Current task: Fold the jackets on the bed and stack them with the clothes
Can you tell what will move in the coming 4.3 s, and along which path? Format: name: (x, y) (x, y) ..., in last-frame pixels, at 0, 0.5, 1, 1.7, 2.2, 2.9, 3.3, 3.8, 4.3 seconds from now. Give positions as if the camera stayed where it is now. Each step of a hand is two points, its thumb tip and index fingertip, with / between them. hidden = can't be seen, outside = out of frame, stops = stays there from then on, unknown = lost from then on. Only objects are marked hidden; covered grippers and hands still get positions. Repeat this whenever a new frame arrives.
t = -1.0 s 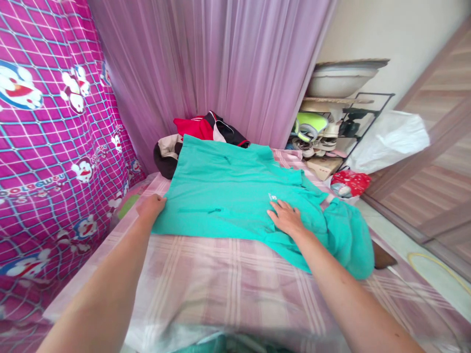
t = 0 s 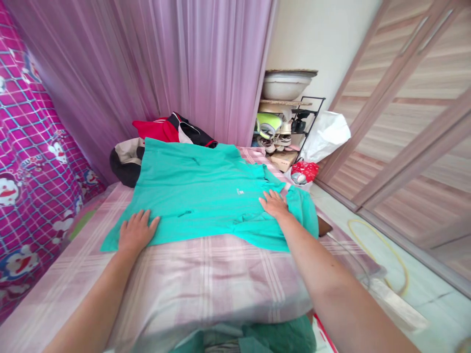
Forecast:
left hand: (156, 220)/(149, 211) (156, 220)/(149, 212) (156, 220)/(148, 212) (156, 221)/(149, 213) (156, 221)/(149, 212) (157, 220)/(159, 222) stops

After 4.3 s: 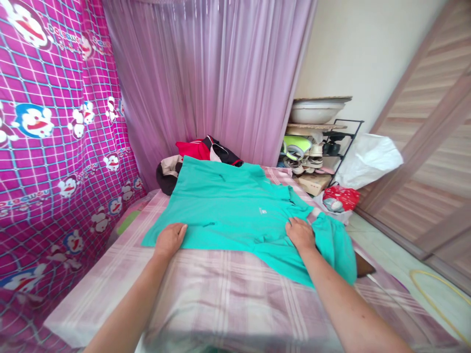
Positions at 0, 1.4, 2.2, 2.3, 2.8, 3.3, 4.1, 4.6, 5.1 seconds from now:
left hand: (186, 226)/(187, 229) (187, 226)/(187, 229) (187, 228)/(187, 230) (187, 228)/(188, 229) (194, 224)/(194, 225) (212, 222)/(210, 212) (211, 223)/(210, 213) (211, 222)/(210, 212) (212, 219)/(211, 213)
right hand: (289, 222)/(289, 221) (290, 223)/(290, 222) (283, 214)/(285, 213) (265, 206)/(268, 200) (218, 218)/(220, 211) (245, 205)/(247, 198) (276, 203)/(281, 200) (260, 207)/(260, 199) (254, 210)/(253, 203)

